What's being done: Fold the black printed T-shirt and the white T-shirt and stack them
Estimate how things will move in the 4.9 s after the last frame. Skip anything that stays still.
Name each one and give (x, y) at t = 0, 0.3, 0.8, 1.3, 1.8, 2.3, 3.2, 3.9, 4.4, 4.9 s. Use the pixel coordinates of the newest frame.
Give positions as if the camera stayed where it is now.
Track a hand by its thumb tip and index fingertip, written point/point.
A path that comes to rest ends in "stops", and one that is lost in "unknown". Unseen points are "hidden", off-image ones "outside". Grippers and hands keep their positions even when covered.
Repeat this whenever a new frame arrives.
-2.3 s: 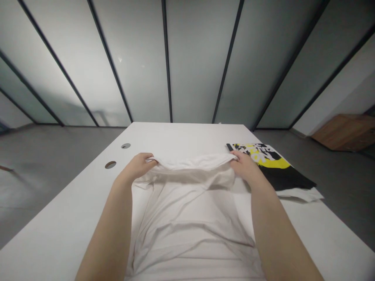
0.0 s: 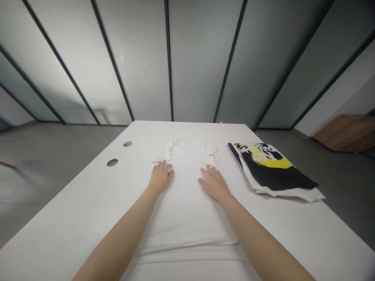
white T-shirt: (186, 191) (188, 193) (188, 173) (188, 157) (189, 164) (188, 160) (189, 165) (188, 166) (188, 166) (189, 169)
left hand: (172, 171)/(171, 166) (175, 185)/(175, 178) (182, 176)/(178, 164) (173, 158)/(174, 155) (163, 190)/(164, 184) (153, 179)/(155, 175) (149, 188)/(150, 186) (142, 193)/(148, 193) (143, 200)/(146, 198) (150, 199)/(147, 201)
right hand: (201, 180)/(202, 170) (203, 190)/(201, 179) (194, 177)/(197, 166) (202, 159)/(201, 156) (221, 186)/(218, 180) (223, 182)/(220, 182) (225, 188)/(225, 185) (239, 194)/(233, 195) (235, 199)/(234, 197) (234, 195)/(235, 200)

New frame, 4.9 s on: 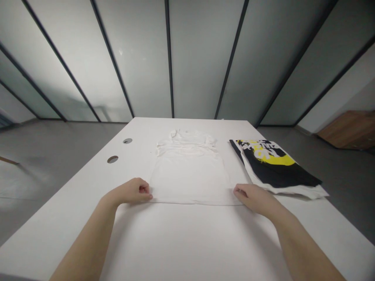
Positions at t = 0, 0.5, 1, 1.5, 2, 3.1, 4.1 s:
white T-shirt: (189, 165) (188, 174) (188, 183) (190, 186) (190, 195) (192, 205) (192, 203)
left hand: (150, 196)/(147, 197) (168, 201)/(165, 204) (173, 196)/(171, 187) (168, 180)/(166, 169) (187, 190)/(181, 177) (188, 195)/(185, 182) (187, 174)/(186, 168)
right hand: (235, 192)/(236, 197) (214, 206)/(215, 211) (215, 224)/(207, 198) (208, 181)/(210, 170) (197, 188)/(200, 175) (196, 193)/(196, 181) (201, 171)/(200, 166)

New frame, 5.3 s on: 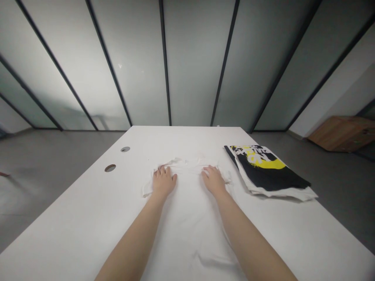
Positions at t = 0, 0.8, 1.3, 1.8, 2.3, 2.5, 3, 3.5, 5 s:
white T-shirt: (189, 217) (186, 219) (185, 220) (185, 219) (185, 225) (187, 222) (188, 215) (186, 213) (190, 213)
left hand: (174, 175)/(169, 168) (166, 177)/(163, 175) (136, 173)/(136, 170) (168, 180)/(164, 171) (174, 185)/(167, 175) (177, 176)/(169, 167) (168, 164)/(165, 158) (164, 167)/(157, 161) (165, 168)/(161, 162)
right hand: (204, 172)/(204, 169) (196, 178)/(195, 172) (195, 179)/(196, 170) (196, 178)/(197, 171) (193, 189)/(197, 177) (191, 176)/(196, 167) (205, 161)/(202, 159) (202, 168)/(206, 161) (226, 163)/(228, 163)

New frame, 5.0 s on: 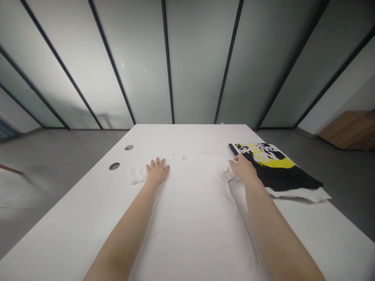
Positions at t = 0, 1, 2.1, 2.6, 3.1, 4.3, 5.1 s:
white T-shirt: (193, 212) (188, 212) (192, 209) (193, 211) (190, 209) (190, 208) (186, 206)
left hand: (167, 167)/(163, 160) (167, 166)/(164, 160) (198, 170)/(198, 167) (199, 171)/(193, 162) (144, 165)/(134, 163) (157, 166)/(160, 166) (161, 168)/(161, 166)
right hand: (230, 162)/(232, 161) (201, 172)/(204, 164) (214, 161)/(211, 155) (205, 168)/(206, 160) (211, 163)/(211, 156) (211, 163)/(210, 157) (174, 157)/(174, 158)

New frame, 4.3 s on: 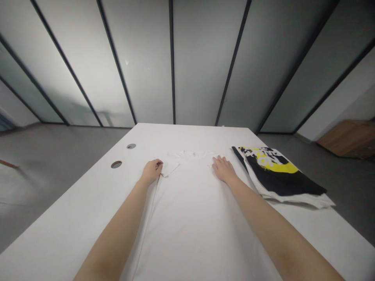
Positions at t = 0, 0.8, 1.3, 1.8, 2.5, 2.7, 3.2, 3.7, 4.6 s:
left hand: (161, 166)/(163, 166) (165, 168)/(165, 166) (163, 167)/(165, 166) (162, 173)/(164, 168) (161, 174)/(161, 177) (163, 175)/(161, 179) (166, 175)/(161, 179) (163, 163)/(163, 168) (189, 168)/(183, 160)
right hand: (215, 165)/(214, 159) (179, 158)/(178, 158) (177, 159)/(174, 156) (168, 163)/(165, 158) (165, 166)/(169, 155) (167, 168)/(169, 157) (166, 165)/(171, 155) (198, 152)/(195, 150) (204, 171)/(208, 163)

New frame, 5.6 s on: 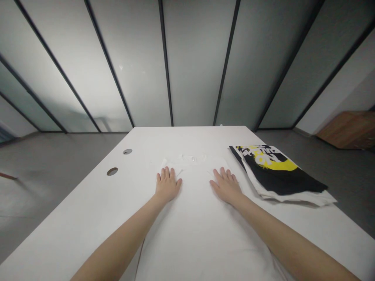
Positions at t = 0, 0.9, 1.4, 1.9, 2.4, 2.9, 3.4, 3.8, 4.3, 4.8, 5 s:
white T-shirt: (195, 211) (193, 202) (193, 195) (191, 175) (191, 186) (193, 191) (192, 185) (190, 163) (188, 156) (188, 168) (191, 176)
left hand: (180, 180)/(172, 170) (177, 186)/(170, 175) (175, 179)/(167, 169) (173, 164)/(168, 158) (172, 179)/(169, 170) (163, 205)/(160, 190) (178, 209)/(172, 190) (177, 174)/(171, 163) (175, 164)/(172, 157) (172, 186)/(170, 174) (175, 206)/(173, 187)
right hand: (211, 182)/(214, 171) (206, 187)/(208, 175) (208, 177)/(212, 167) (206, 161)/(207, 157) (210, 180)/(207, 173) (224, 204)/(224, 191) (208, 206)/(209, 189) (198, 173)/(200, 162) (201, 162)/(201, 158) (204, 186)/(205, 175) (213, 201)/(211, 186)

